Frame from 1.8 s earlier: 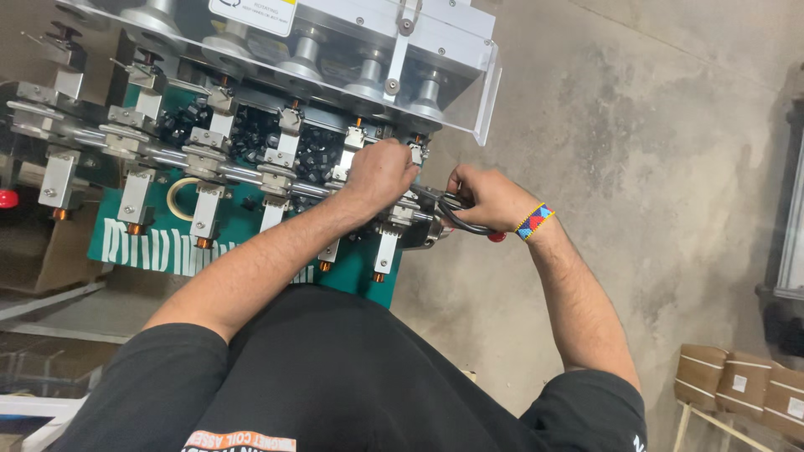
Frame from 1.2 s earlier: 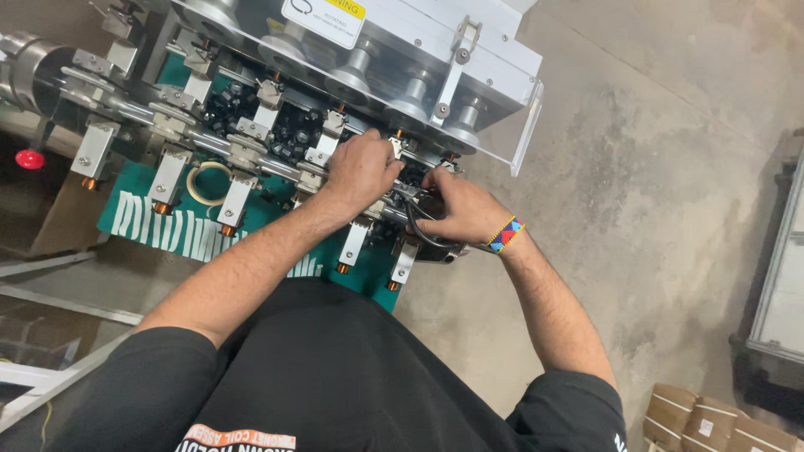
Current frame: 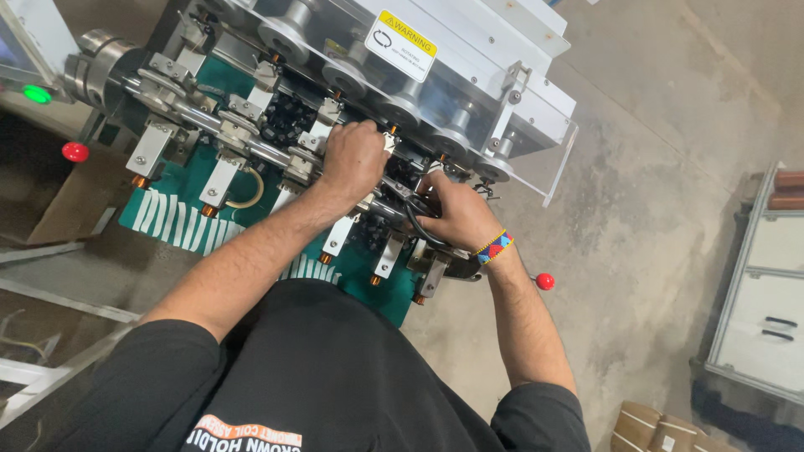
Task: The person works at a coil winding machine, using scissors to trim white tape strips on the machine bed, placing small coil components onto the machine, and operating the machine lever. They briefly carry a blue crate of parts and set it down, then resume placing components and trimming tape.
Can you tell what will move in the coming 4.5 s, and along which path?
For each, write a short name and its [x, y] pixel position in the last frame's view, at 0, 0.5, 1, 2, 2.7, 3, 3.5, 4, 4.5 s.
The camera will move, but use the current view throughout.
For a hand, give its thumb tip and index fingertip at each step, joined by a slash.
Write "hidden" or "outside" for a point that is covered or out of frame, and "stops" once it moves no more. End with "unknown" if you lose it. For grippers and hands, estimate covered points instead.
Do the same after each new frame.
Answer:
black-handled scissors: [410, 203] [370, 177] [345, 164] [197, 85] [272, 273] [370, 242] hidden hidden hidden
left hand: [386, 153]/[376, 152] [337, 117]/[321, 115] [316, 105]/[303, 105] [189, 26]/[175, 19] [169, 29]/[159, 26] [180, 54]/[179, 46] [407, 297]/[415, 279] [423, 342]/[426, 327] [361, 331]/[366, 327]
right hand: [414, 221]/[425, 190] [369, 206]/[396, 168] [344, 191]/[369, 153] [184, 123]/[231, 76] [254, 278]/[269, 263] [360, 238]/[378, 234] [363, 262]/[368, 251] [400, 329]/[402, 325] [424, 286]/[403, 285]

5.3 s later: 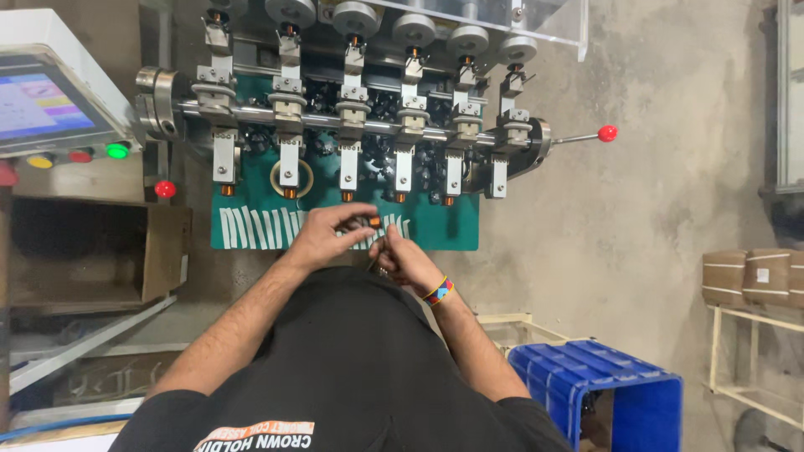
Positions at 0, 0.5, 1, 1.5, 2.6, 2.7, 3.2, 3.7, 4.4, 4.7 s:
copper coil on black bobbin: [373, 222] [369, 236] [410, 235] [434, 216] [379, 234] [382, 234] [376, 231] [394, 237] [403, 248] [435, 234]
white tape strip: hidden hidden hidden hidden [384, 261] [387, 260] [382, 241] [393, 237] [402, 248] hidden
left hand: [369, 233]/[374, 209] [364, 247]/[372, 227] [405, 246]/[410, 224] [432, 227]/[424, 212] [376, 249]/[378, 214] [375, 250]/[382, 218] [368, 237]/[374, 222] [387, 248]/[396, 216] [407, 254]/[382, 218] [391, 260]/[383, 238]
right hand: [392, 228]/[377, 258] [398, 217]/[393, 227] [430, 236]/[426, 232] [422, 247]/[418, 264] [380, 238]/[378, 223] [379, 234]/[379, 219] [392, 247]/[390, 246] [413, 229]/[411, 216] [403, 251]/[401, 239] [432, 225]/[439, 211]

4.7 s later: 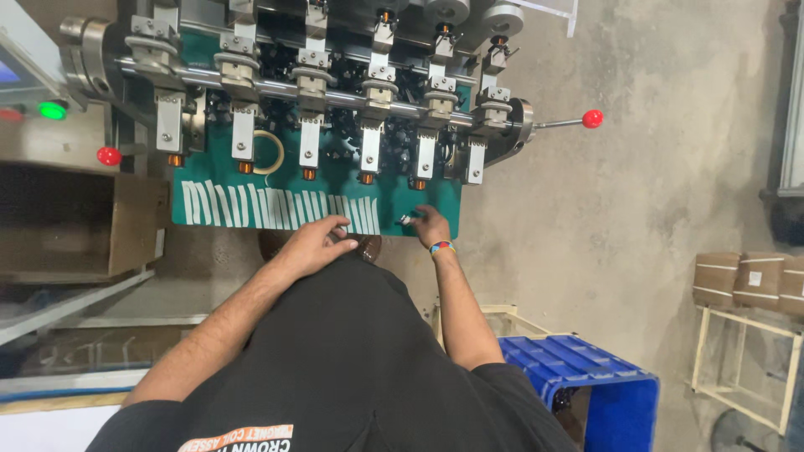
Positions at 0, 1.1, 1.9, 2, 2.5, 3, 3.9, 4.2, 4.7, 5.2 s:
copper coil on black bobbin: [420, 185] [420, 185] [359, 225] [348, 203] [358, 207] [358, 197] [334, 210] [350, 215] [363, 219] [368, 223]
white tape strip: hidden hidden hidden hidden hidden hidden [336, 242] [351, 242] [367, 230] [373, 220]
left hand: [353, 245]/[348, 222] [400, 216]/[401, 213] [351, 234]/[364, 210] [346, 215]/[351, 190] [351, 217]/[357, 198] [360, 204]/[351, 192] [337, 221]/[331, 192] [339, 227]/[348, 198] [354, 222]/[362, 212] [367, 237]/[369, 194]
right hand: [404, 211]/[414, 196] [432, 193]/[414, 188] [375, 208]/[367, 243] [367, 209]/[352, 240] [377, 208]/[372, 220] [363, 239]/[362, 235] [347, 232]/[346, 222] [351, 224]/[353, 206] [377, 225]/[375, 221] [388, 216]/[383, 207]

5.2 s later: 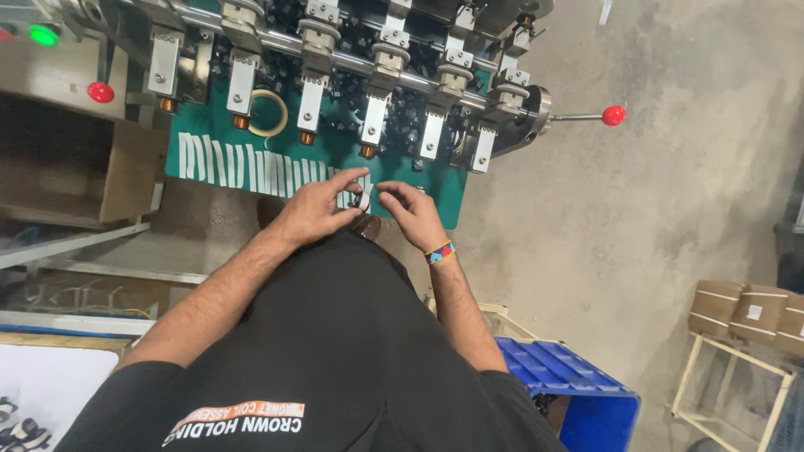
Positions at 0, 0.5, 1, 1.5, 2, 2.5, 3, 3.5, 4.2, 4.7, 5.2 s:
copper coil on black bobbin: [361, 200] [347, 205] [405, 194] [408, 188] [410, 181] stops
copper coil on black bobbin: [368, 152] [368, 152] [368, 152] [368, 152] [367, 153] [339, 194] [350, 195] [360, 173] [321, 181] [340, 185] [349, 176]
white tape strip: [366, 197] [344, 201] hidden hidden hidden hidden hidden hidden hidden hidden hidden
white tape strip: hidden hidden hidden hidden hidden hidden hidden hidden hidden [347, 212] [356, 189]
left hand: [357, 214]/[365, 169] [346, 207]/[344, 169] [335, 202]/[338, 175] [417, 166]/[420, 163] [343, 198]/[347, 193] [330, 204]/[344, 185] [337, 202]/[349, 170] [360, 178]/[354, 164] [326, 192]/[321, 166] [336, 195]/[348, 170] [340, 180]/[348, 174]
right hand: [383, 196]/[379, 186] [346, 213]/[346, 192] [393, 189]/[400, 175] [351, 222]/[355, 216] [369, 133]/[348, 141] [351, 177]/[346, 213] [371, 174]/[369, 175] [338, 204]/[336, 221] [350, 181]/[353, 177] [352, 188]/[361, 169] [366, 187]/[366, 185]

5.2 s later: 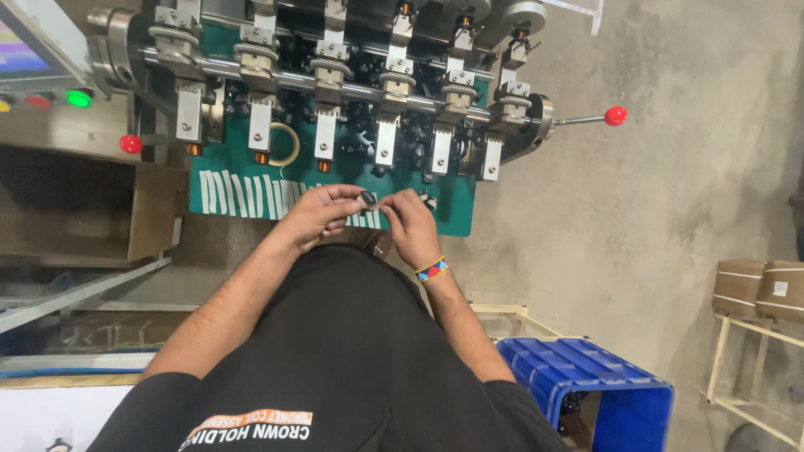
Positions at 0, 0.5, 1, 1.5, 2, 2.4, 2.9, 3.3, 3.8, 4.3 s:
copper coil on black bobbin: [367, 200] [380, 217] [371, 225] [411, 202] stops
copper coil on black bobbin: [323, 164] [323, 164] [323, 164] [324, 165] [324, 166] [338, 210] [337, 183] [334, 175] [333, 181] [346, 209]
left hand: [358, 204]/[366, 197] [377, 227]/[379, 182] [362, 219]/[352, 190] [338, 144]/[332, 123] [321, 200]/[326, 202] [335, 220]/[339, 202] [339, 196]/[337, 173] [336, 189]/[336, 168] [341, 188]/[330, 174] [350, 221]/[335, 197]
right hand: [384, 209]/[384, 206] [393, 209]/[389, 199] [365, 226]/[361, 206] [390, 204]/[396, 187] [323, 154]/[308, 160] [341, 191]/[347, 219] [356, 214]/[360, 220] [359, 193]/[354, 207] [351, 218]/[348, 208] [364, 191]/[366, 190]

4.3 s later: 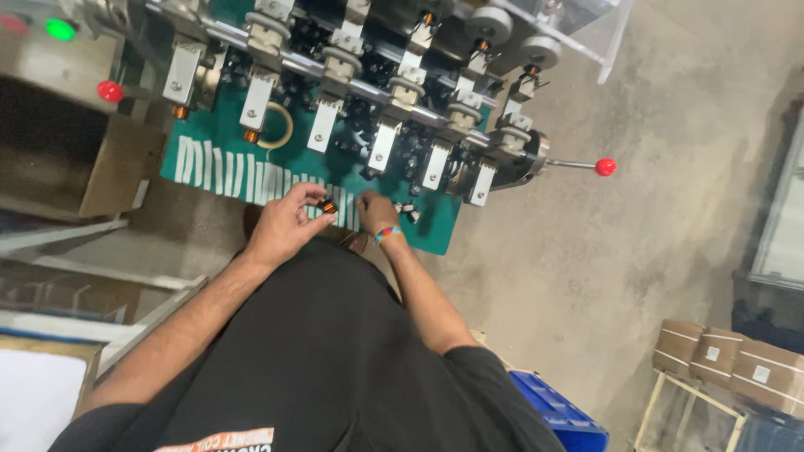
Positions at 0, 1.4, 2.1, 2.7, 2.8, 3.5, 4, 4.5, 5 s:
copper coil on black bobbin: [328, 207] [334, 203] [344, 219] [370, 211] [378, 206] stops
copper coil on black bobbin: [250, 136] [250, 136] [250, 136] [249, 137] [249, 138] [247, 139] [233, 183] [252, 153] [281, 170]
left hand: [329, 220]/[318, 193] [321, 202]/[337, 201] [340, 233]/[348, 189] [286, 151]/[277, 138] [259, 112]/[244, 82] [221, 182]/[230, 177] [218, 196]/[236, 177] [250, 160]/[260, 143] [282, 181]/[286, 163]
right hand: [349, 192]/[351, 192] [353, 212]/[355, 206] [357, 217]/[359, 210] [362, 205]/[364, 196] [367, 205]/[372, 188] [255, 127]/[237, 135] [256, 174]/[247, 206] [271, 186]/[275, 180] [308, 198]/[301, 209]

